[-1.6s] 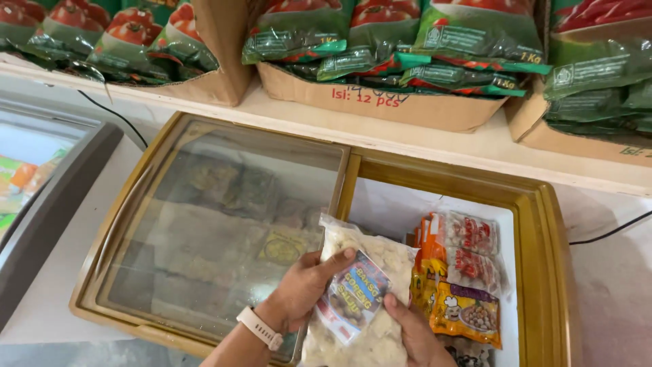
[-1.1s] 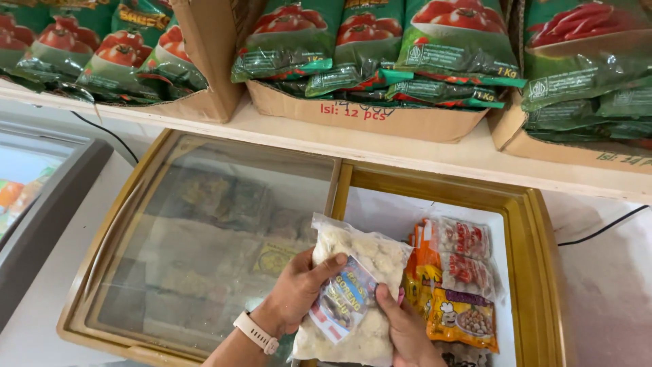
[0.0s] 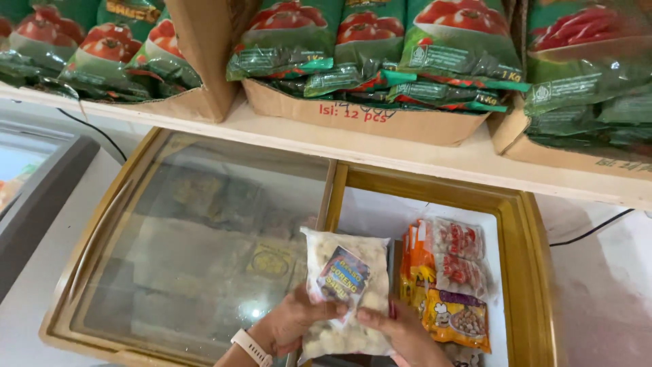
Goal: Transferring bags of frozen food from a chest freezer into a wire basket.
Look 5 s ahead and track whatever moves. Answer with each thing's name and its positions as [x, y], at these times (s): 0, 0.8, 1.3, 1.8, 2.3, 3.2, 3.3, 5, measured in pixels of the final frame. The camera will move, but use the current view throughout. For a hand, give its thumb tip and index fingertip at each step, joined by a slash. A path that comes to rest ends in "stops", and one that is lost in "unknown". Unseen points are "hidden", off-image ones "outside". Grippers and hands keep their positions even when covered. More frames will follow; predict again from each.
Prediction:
clear bag of white meatballs with blue label: [346, 294] [350, 289] [351, 290] [351, 291] [348, 280] [365, 279] [375, 291] hidden
pink cloth: hidden hidden hidden hidden [393, 272] [411, 304] [365, 353] hidden
left hand: [342, 304]/[352, 284] [351, 317]/[355, 281] [348, 318]/[353, 279] [348, 326]/[352, 281] [348, 296]/[349, 283] [356, 284]/[360, 283] [371, 291]/[375, 280] unknown
right hand: [363, 310]/[363, 297] [361, 308]/[366, 281] [368, 312]/[362, 283] [369, 310]/[359, 283] [385, 285]/[393, 258] [413, 278]/[405, 272] [404, 282]/[382, 287] unknown

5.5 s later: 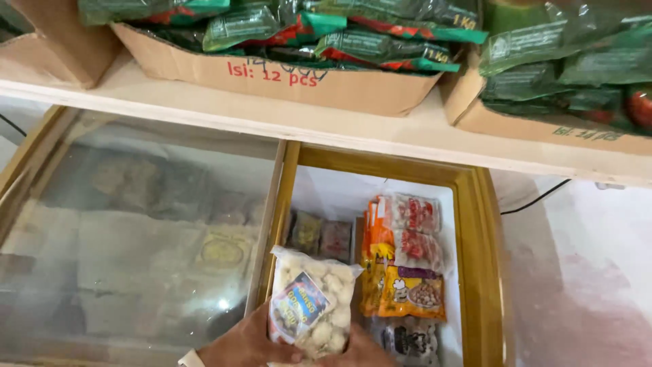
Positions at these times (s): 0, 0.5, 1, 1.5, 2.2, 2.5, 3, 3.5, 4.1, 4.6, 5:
clear bag of white meatballs with blue label: [313, 304] [327, 300] [342, 273] [314, 313] [309, 286] [307, 288] [305, 296] [299, 292] [308, 284] [303, 284] [301, 285]
pink cloth: hidden hidden hidden hidden hidden hidden [328, 336] [304, 348] [313, 326] [311, 319] [307, 322]
left hand: [300, 357]/[310, 299] [320, 300]/[323, 282] [342, 267]/[335, 256] [318, 302]/[304, 293] [312, 300]/[296, 281] [309, 299]/[300, 285] [295, 313]/[304, 313] [307, 339]/[307, 336] [305, 296]/[312, 307] [298, 296]/[295, 300] [296, 300]/[294, 309]
right hand: [311, 357]/[310, 309] [342, 332]/[340, 318] [352, 273]/[347, 275] [319, 308]/[321, 311] [313, 289]/[325, 290] [316, 287]/[322, 290] [318, 289]/[338, 289] [318, 312]/[318, 306] [324, 276]/[317, 285] stops

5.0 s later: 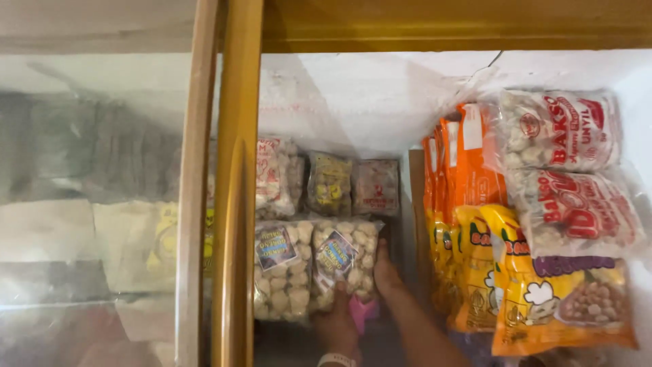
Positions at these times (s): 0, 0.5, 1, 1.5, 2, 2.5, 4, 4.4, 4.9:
pink cloth: [362, 312] outside outside outside outside hidden hidden hidden hidden
left hand: [340, 287]/[338, 297] [387, 332]/[406, 341] outside unknown
right hand: [385, 242]/[367, 253] [394, 337]/[381, 358] outside outside outside unknown

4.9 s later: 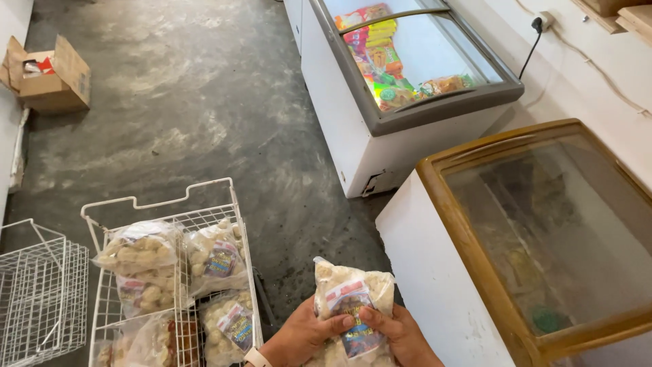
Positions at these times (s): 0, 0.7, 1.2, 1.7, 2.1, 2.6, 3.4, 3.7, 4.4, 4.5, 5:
clear bag of white meatballs with blue label: [352, 314] [328, 322] [322, 309] [363, 324] [378, 340] [382, 343] [377, 321] [373, 323] [370, 326] [372, 324] [380, 336]
left hand: [351, 317]/[357, 293] [340, 314]/[334, 286] [317, 310]/[325, 295] unknown
right hand: [366, 309]/[355, 303] [358, 319]/[348, 295] [393, 319]/[357, 308] [379, 319]/[357, 301] [379, 341]/[366, 319] [380, 342]/[370, 317] [386, 319]/[370, 304] [379, 322]/[365, 310] [376, 323]/[369, 304] [381, 319]/[369, 304] [384, 331]/[373, 301]

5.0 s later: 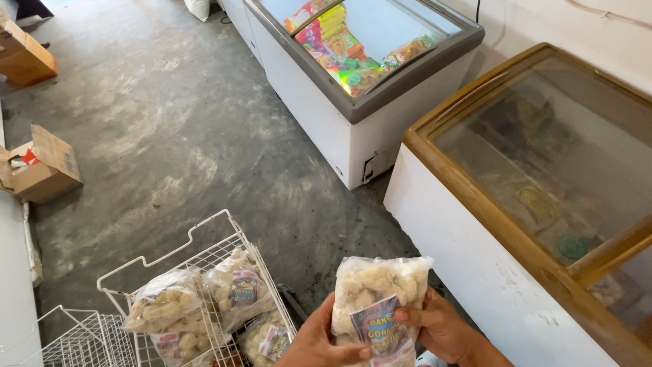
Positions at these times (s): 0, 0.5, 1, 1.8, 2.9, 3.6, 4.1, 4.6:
pink cloth: hidden hidden hidden hidden hidden [543, 250] [588, 241] [551, 277]
clear bag of white meatballs with blue label: [379, 314] [377, 323] [376, 325] [362, 309] [403, 289] [447, 247] [542, 281] [588, 296]
left hand: [369, 345]/[367, 296] [371, 348]/[373, 312] [376, 339]/[372, 302] [347, 312]/[356, 294] [401, 291]/[399, 271] [435, 233]/[457, 234] [550, 257]/[564, 266] [535, 245]/[578, 277]
right hand: [399, 311]/[383, 286] [393, 290]/[377, 293] [379, 303]/[378, 295] [385, 335]/[374, 321] [439, 267]/[409, 267] [504, 253]/[524, 232] [611, 256]/[615, 231] [566, 311]/[566, 277]

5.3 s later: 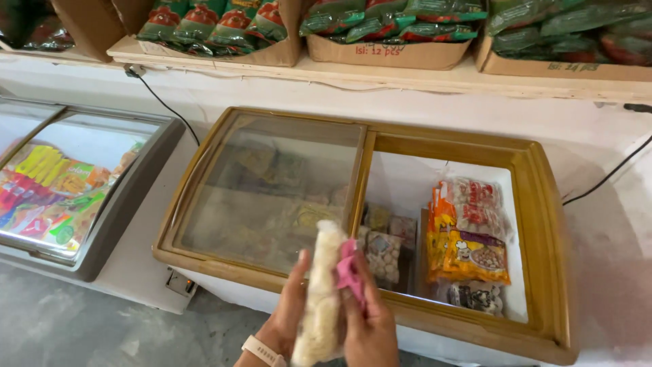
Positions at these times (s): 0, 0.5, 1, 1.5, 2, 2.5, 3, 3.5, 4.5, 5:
pink cloth: [349, 271] [377, 302] [407, 335] [403, 345] [400, 353] hidden hidden hidden hidden hidden
clear bag of white meatballs with blue label: [322, 296] [350, 306] [354, 305] [358, 306] [372, 286] [351, 296] [304, 293] [285, 271] [408, 241] [409, 236]
left hand: [303, 255]/[349, 267] [299, 262]/[351, 267] [351, 300]/[356, 289] [356, 322]/[350, 286] [341, 308]/[349, 297] [320, 310]/[332, 291] [289, 279]/[296, 271] [278, 253]/[292, 253] [392, 212]/[386, 207] [401, 228]/[411, 227]
right hand: [353, 290]/[358, 264] [374, 298]/[361, 290] [378, 315]/[370, 296] [374, 332]/[363, 308] [383, 315]/[376, 297] [367, 313]/[363, 283] [327, 283]/[325, 277] [306, 269]/[306, 257] [455, 234]/[419, 223] [435, 226]/[416, 227]

